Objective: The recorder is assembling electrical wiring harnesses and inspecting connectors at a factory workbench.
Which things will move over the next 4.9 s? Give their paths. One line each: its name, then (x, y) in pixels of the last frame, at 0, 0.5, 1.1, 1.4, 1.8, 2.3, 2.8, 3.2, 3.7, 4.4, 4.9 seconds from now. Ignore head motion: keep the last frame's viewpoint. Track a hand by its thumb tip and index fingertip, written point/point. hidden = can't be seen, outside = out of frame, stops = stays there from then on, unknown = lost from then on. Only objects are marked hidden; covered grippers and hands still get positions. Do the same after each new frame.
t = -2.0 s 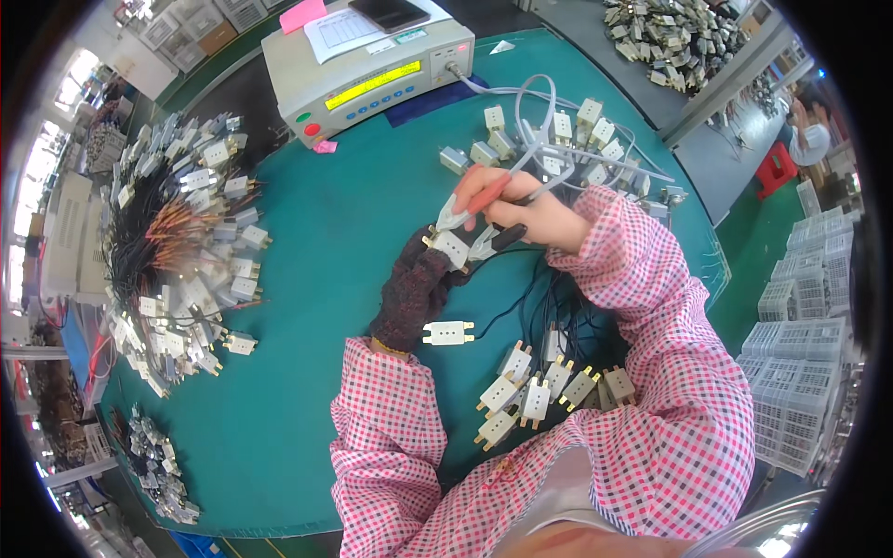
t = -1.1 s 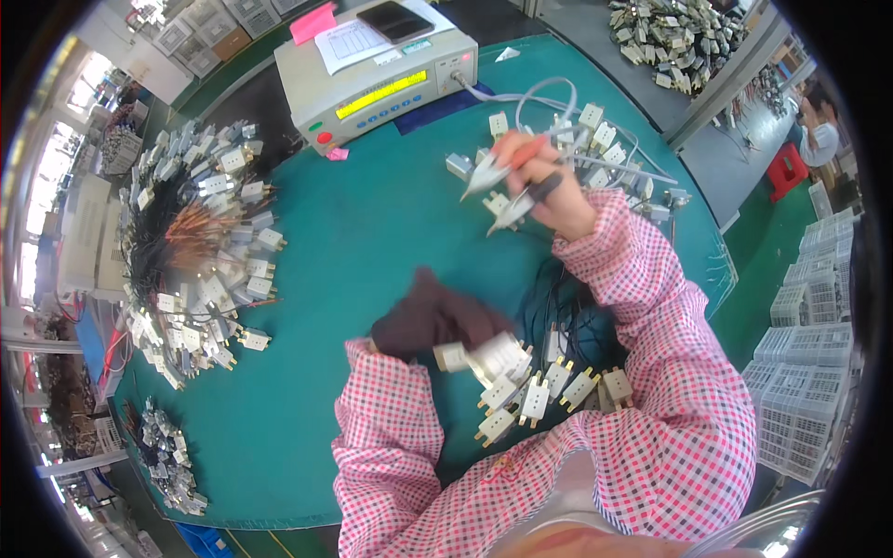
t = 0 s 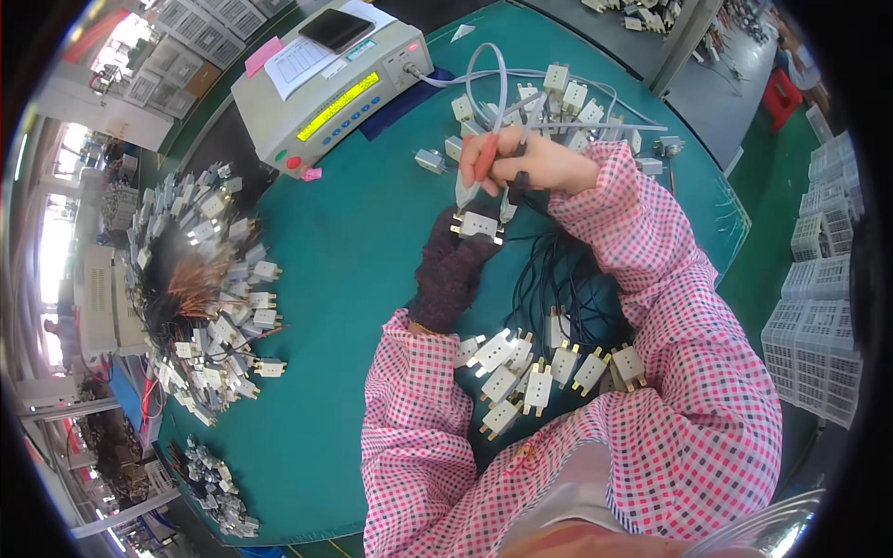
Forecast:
red and black test clip probes: (495, 179) (490, 184) (485, 188) (497, 164) (494, 131) (494, 135) (478, 147) (453, 186) (453, 187) (516, 107) (497, 125)
white wired connector: (477, 226) (479, 227) (480, 227) (497, 264) (546, 329) stops
white wired connector: (430, 162) (430, 162) (430, 162) (430, 162) (430, 162) (440, 185) (426, 207) (427, 208) (431, 212) (454, 318) (454, 318)
left hand: (487, 243)/(475, 207) (479, 239)/(472, 204) (480, 238)/(474, 206) (478, 242)/(494, 227) (442, 183)/(401, 160) (447, 191)/(420, 172) (397, 182)/(438, 192) (375, 186)/(435, 161) (381, 190)/(432, 170) (484, 198)/(491, 205) (480, 170)/(439, 148)
right hand: (497, 177)/(487, 185) (491, 187)/(480, 196) (486, 192)/(479, 201) (497, 158)/(496, 167) (492, 123)/(477, 116) (499, 122)/(481, 116) (483, 134)/(464, 123) (451, 177)/(434, 178) (450, 177)/(437, 179) (518, 99)/(508, 81) (504, 116)/(488, 101)

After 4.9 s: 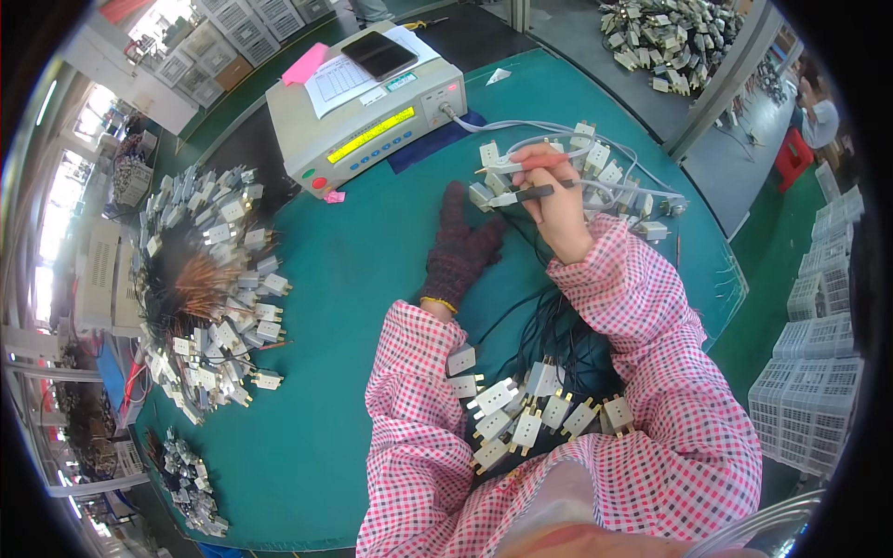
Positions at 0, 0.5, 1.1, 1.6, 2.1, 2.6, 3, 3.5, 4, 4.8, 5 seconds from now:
red and black test clip probes: (523, 180) (509, 191) (490, 206) (482, 219) (492, 207) (494, 217) (505, 191) (502, 198) (506, 183) (513, 212) (513, 214)
white wired connector: (481, 197) (481, 199) (470, 203) (471, 202) (472, 201) (474, 199) (472, 213) (464, 224) (464, 223) (477, 236) (480, 237)
left hand: (500, 220)/(462, 191) (485, 226)/(468, 194) (463, 218)/(469, 210) (447, 211)/(462, 209) (468, 208)/(439, 186) (473, 217)/(448, 189) (466, 216)/(451, 197) (451, 220)/(446, 194) (453, 225)/(463, 196) (451, 228)/(477, 222) (466, 242)/(473, 226)
right hand: (531, 171)/(519, 156) (518, 178)/(502, 166) (485, 211)/(475, 197) (475, 224)/(462, 211) (481, 211)/(480, 205) (487, 222)/(488, 220) (496, 197)/(493, 187) (498, 210)/(491, 197) (501, 185)/(489, 174) (523, 211)/(499, 202) (522, 216)/(497, 204)

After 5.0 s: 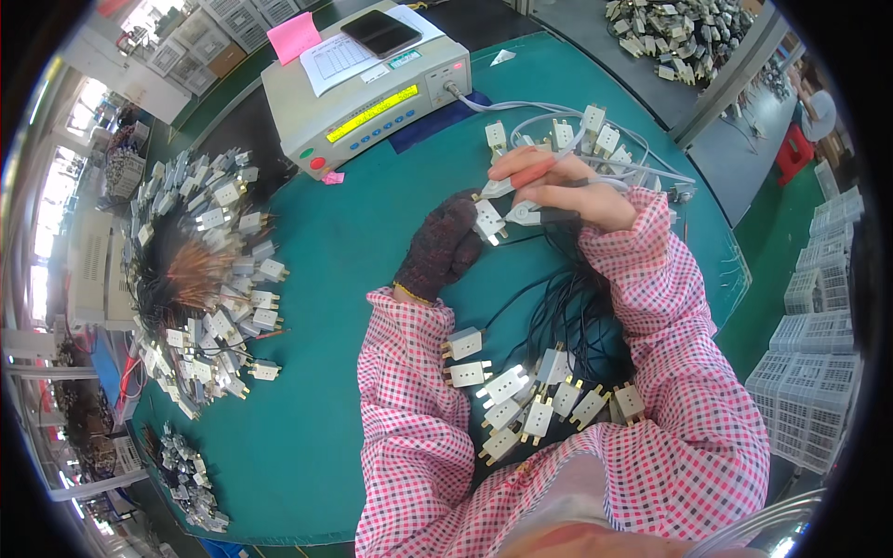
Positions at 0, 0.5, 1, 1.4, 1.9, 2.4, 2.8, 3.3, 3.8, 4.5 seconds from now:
red and black test clip probes: (525, 195) (515, 200) (512, 202) (514, 200) (557, 144) (543, 153) (545, 153) (541, 152) (540, 156) (533, 166)
white wired connector: (488, 219) (487, 220) (487, 218) (488, 218) (495, 307) stops
white wired connector: (495, 135) (495, 135) (495, 135) (495, 135) (495, 135) (495, 135) (495, 135) (461, 174) (429, 178) (454, 177)
white wired connector: hidden hidden hidden hidden (503, 163) (503, 163) (503, 163) (484, 198) (493, 182) (493, 182)
left hand: (472, 224)/(479, 208) (472, 237)/(476, 205) (480, 225)/(480, 205) (480, 215)/(487, 198) (490, 195)/(500, 192) (497, 197)/(510, 182) (532, 235)/(535, 212) (516, 240)/(508, 232) (482, 205)/(480, 178) (470, 210)/(433, 172)
right hand: (534, 197)/(508, 184) (529, 201)/(498, 186) (518, 201)/(496, 190) (517, 195)/(500, 190) (566, 133)/(552, 121) (546, 146)/(536, 133) (546, 147)/(536, 132) (548, 145)/(538, 131) (545, 147)/(534, 133) (531, 158)/(525, 150)

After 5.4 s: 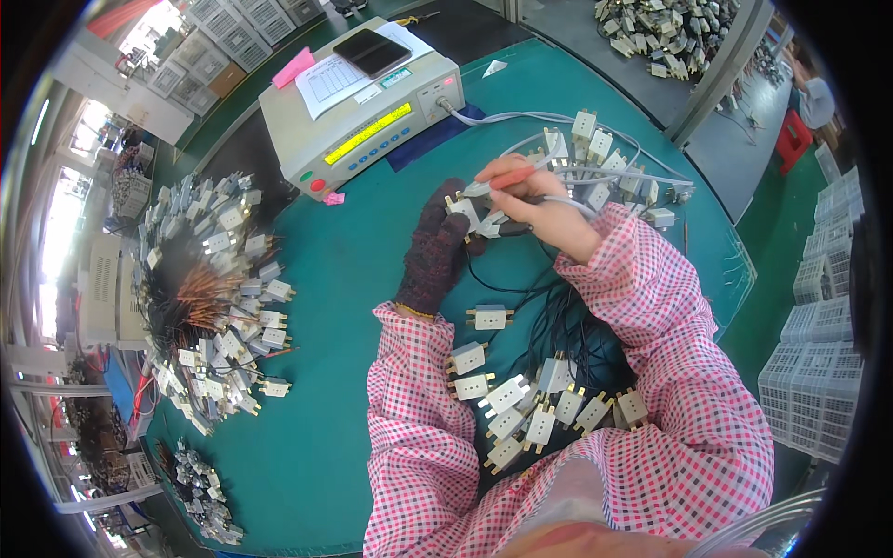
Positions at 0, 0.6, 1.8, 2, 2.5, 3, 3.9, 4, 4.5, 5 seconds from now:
red and black test clip probes: (497, 201) (489, 207) (537, 157) (531, 159) (546, 151) (541, 160) (517, 214) (517, 213) (513, 216) (577, 132)
white wired connector: (465, 213) (471, 209) (433, 291) (426, 288) (438, 301) (420, 296) (430, 302) stops
white wired connector: (489, 196) (489, 196) (489, 196) (488, 208) (488, 223) (482, 226) (491, 238) (492, 239) (492, 239) (507, 334)
left hand: (456, 217)/(460, 187) (454, 217)/(459, 190) (475, 212)/(471, 191) (473, 212)/(474, 193) (487, 236)/(477, 199) (487, 236)/(485, 213) (480, 239)/(489, 227) (479, 237)/(488, 224) (485, 236)/(493, 222) (495, 209)/(514, 211)
right hand: (496, 198)/(483, 185) (486, 204)/(480, 197) (539, 142)/(530, 135) (534, 147)/(528, 142) (550, 135)/(543, 129) (540, 146)/(531, 140) (520, 215)/(503, 208) (521, 215)/(503, 208) (511, 215)/(496, 208) (578, 117)/(562, 104)

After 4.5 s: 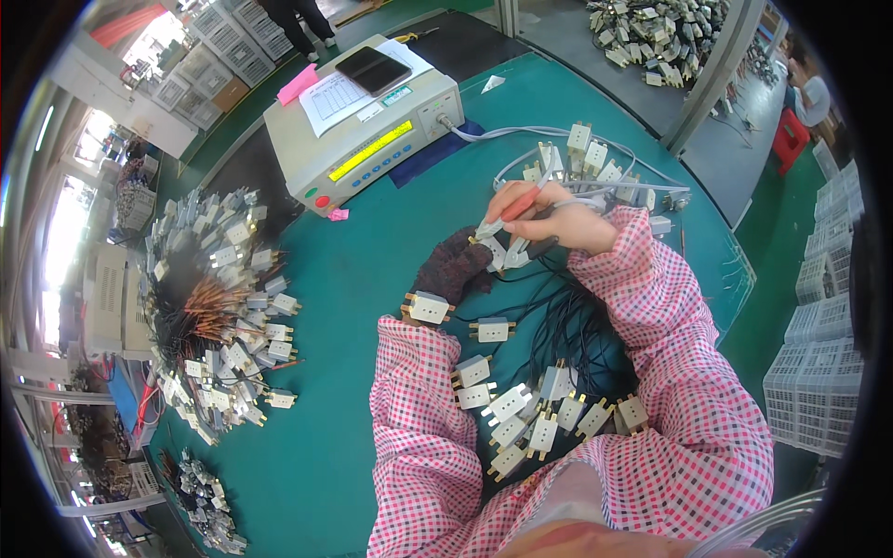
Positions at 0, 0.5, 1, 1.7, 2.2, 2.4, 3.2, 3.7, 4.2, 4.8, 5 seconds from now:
red and black test clip probes: (512, 230) (573, 146) (562, 153) (541, 199) (522, 210) (518, 212) (517, 215) (518, 215) (572, 148) (576, 148) (560, 172)
white wired connector: (493, 252) (509, 348) stops
white wired connector: hidden (505, 194) (478, 209) (489, 230) (488, 231) (488, 232) (491, 232) (492, 232) (477, 335) stops
white wired connector: (534, 212) (534, 212) (534, 212) (534, 212) (534, 212) (534, 212) (534, 212) (534, 212) (534, 212) (503, 220) (500, 225)
left hand: (486, 250)/(494, 236) (494, 223)/(514, 225) (481, 221)/(486, 206) (490, 230)/(503, 226) (473, 231)/(500, 224) (473, 228)/(499, 223) (481, 235)/(501, 234) (483, 225)/(498, 223) (500, 225)/(519, 224) (484, 228)/(507, 225) (491, 234)/(509, 233)
right hand: (510, 229)/(495, 223) (573, 130)/(558, 118) (563, 137)/(546, 126) (538, 193)/(527, 187) (524, 208)/(511, 199) (521, 211)/(509, 201) (521, 214)/(508, 204) (522, 213)/(508, 204) (573, 131)/(558, 121) (578, 130)/(565, 121) (564, 149)/(549, 144)

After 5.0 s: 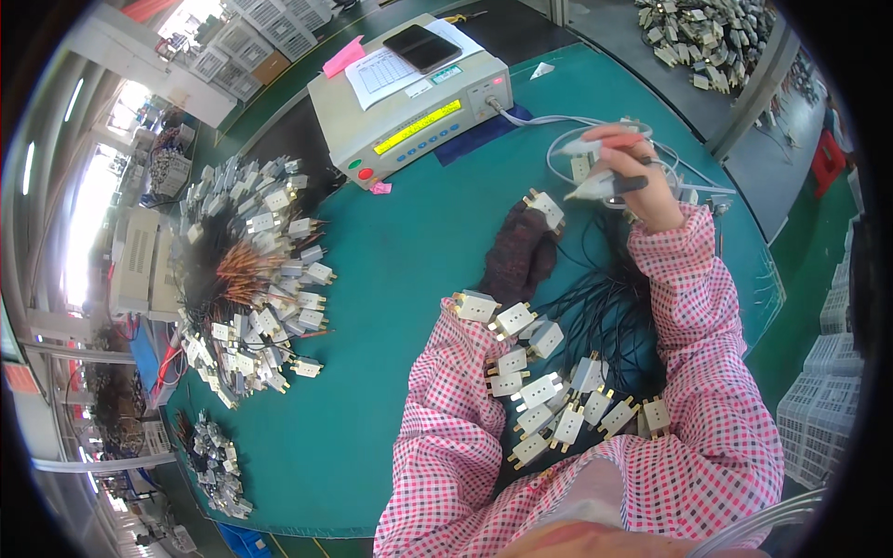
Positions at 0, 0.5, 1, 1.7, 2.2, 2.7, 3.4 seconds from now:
red and black test clip probes: (608, 165) (582, 198) (579, 201) (579, 206) (574, 206) (581, 201) (572, 205)
left hand: (536, 220)/(553, 221) (529, 217)/(533, 231) (537, 223)/(545, 238) (533, 221)/(536, 236) (547, 241)/(540, 236) (521, 213)/(547, 224) (513, 217)/(542, 228)
right hand: (613, 142)/(599, 135) (581, 197)/(568, 187) (579, 201)/(570, 197) (569, 204)/(561, 194) (566, 203)/(557, 192) (577, 193)/(568, 187) (562, 199)/(556, 190)

